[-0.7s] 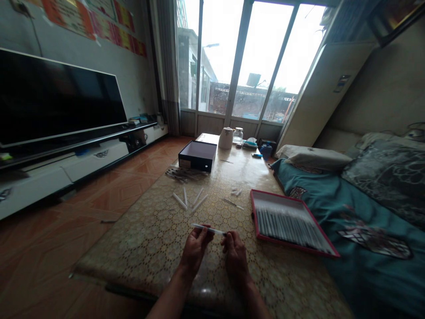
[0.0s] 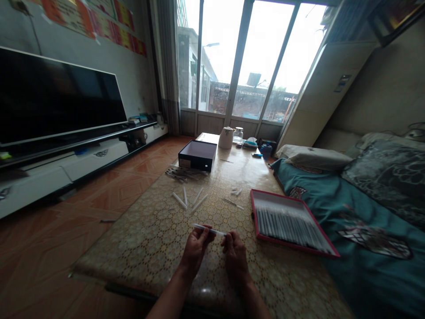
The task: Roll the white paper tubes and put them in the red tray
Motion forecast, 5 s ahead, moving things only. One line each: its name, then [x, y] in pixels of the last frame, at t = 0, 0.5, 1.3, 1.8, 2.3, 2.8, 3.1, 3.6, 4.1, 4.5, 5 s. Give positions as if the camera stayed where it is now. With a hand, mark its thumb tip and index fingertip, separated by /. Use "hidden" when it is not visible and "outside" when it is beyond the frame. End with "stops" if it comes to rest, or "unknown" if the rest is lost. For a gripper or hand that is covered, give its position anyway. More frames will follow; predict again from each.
white pen-like tube: [209, 229] [209, 230] [209, 230] [208, 230] [210, 231] [212, 231] [212, 233] [241, 227] [243, 224] [239, 227] [226, 233]
small translucent cap: hidden hidden hidden hidden hidden hidden hidden hidden [234, 187] [212, 215] [203, 227]
left hand: [209, 229]/[209, 228] [209, 229]/[209, 228] [209, 229]/[209, 228] [209, 229]/[210, 228] [210, 230]/[210, 229] [210, 231]/[210, 228] [216, 235]/[214, 231] [223, 203]/[225, 203] [235, 191]/[238, 191] [217, 214]/[215, 214] [203, 224]/[204, 228]
right hand: [229, 235]/[225, 241] [228, 235]/[224, 244] [227, 236]/[223, 242] [228, 235]/[224, 241] [229, 235]/[224, 245] [245, 228]/[240, 225] [223, 239]/[217, 236] [246, 235]/[243, 233] [247, 233]/[244, 232] [245, 237]/[240, 231] [232, 241]/[228, 240]

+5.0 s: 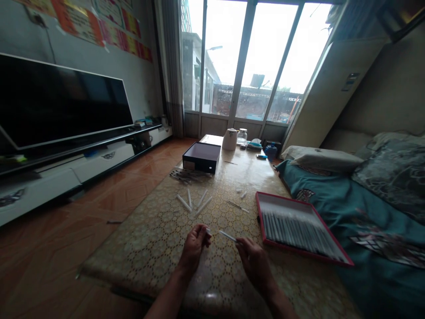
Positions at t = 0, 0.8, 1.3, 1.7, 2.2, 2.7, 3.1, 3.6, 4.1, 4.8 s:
white pen-like tube: [231, 237] [218, 238] [218, 238] [257, 226] [325, 234] hidden hidden hidden hidden hidden
thin pen refill: [237, 206] [237, 206] [237, 206] [237, 206] [237, 206] [237, 206] [236, 205] [237, 207] [241, 229] [239, 231]
small translucent cap: [208, 230] [208, 232] [209, 232] [252, 217] hidden hidden hidden hidden hidden hidden
left hand: [207, 228]/[208, 232] [208, 230]/[208, 232] [209, 230]/[209, 230] [206, 226]/[208, 222] [207, 226]/[209, 223] [207, 227]/[209, 224] [207, 227]/[208, 224] [206, 227]/[208, 224] [214, 220]/[219, 214] [208, 208]/[209, 209]
right hand: [238, 246]/[233, 245] [224, 243]/[226, 249] [221, 240]/[220, 252] [264, 236]/[260, 237] [329, 236]/[329, 237] [285, 230]/[283, 227] [247, 213]/[241, 212] [246, 215]/[242, 214] [249, 238]/[244, 234] [245, 239]/[241, 234]

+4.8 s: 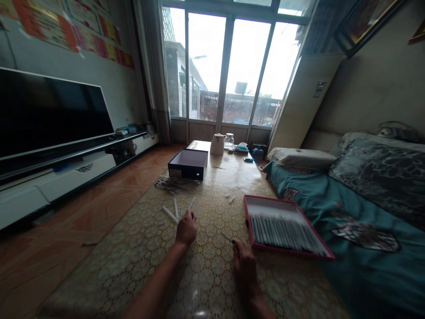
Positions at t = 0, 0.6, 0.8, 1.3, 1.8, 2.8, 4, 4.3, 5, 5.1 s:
white pen-like tube: [188, 217] [182, 243] [186, 243] [200, 247] [193, 240] [195, 240] [199, 242] [200, 242] stops
thin pen refill: [228, 238] [221, 244] [218, 246] [210, 248] hidden hidden hidden hidden hidden hidden
left hand: [195, 217]/[196, 218] [185, 242]/[187, 241] [188, 243]/[190, 241] [202, 246]/[203, 245] [193, 242]/[194, 238] [197, 241]/[196, 239] [205, 244]/[203, 241] [206, 245]/[204, 242] stops
right hand: [235, 246]/[230, 242] [232, 246]/[228, 248] [228, 248]/[224, 250] [220, 249]/[219, 240] [250, 222]/[248, 217] [224, 242]/[223, 243] [220, 252]/[219, 249] [221, 251]/[220, 248] [224, 249]/[220, 261] [224, 249]/[219, 257]

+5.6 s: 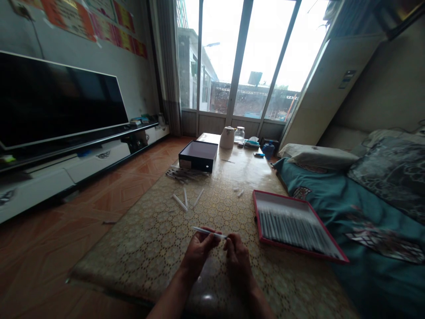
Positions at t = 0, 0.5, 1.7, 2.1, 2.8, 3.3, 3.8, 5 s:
white pen-like tube: [209, 233] [210, 233] [210, 233] [209, 233] [210, 233] [209, 234] [212, 235] [251, 226]
left hand: [214, 235]/[213, 233] [214, 235]/[214, 233] [215, 235]/[214, 233] [214, 235]/[213, 233] [214, 234]/[213, 232] [217, 236]/[215, 234] [217, 237]/[218, 235] [241, 194]/[242, 192]
right hand: [230, 240]/[227, 247] [230, 240]/[226, 248] [229, 240]/[226, 249] [230, 240]/[226, 247] [228, 241]/[225, 244] [228, 241]/[225, 246] [233, 236]/[226, 231] [250, 237]/[245, 236]

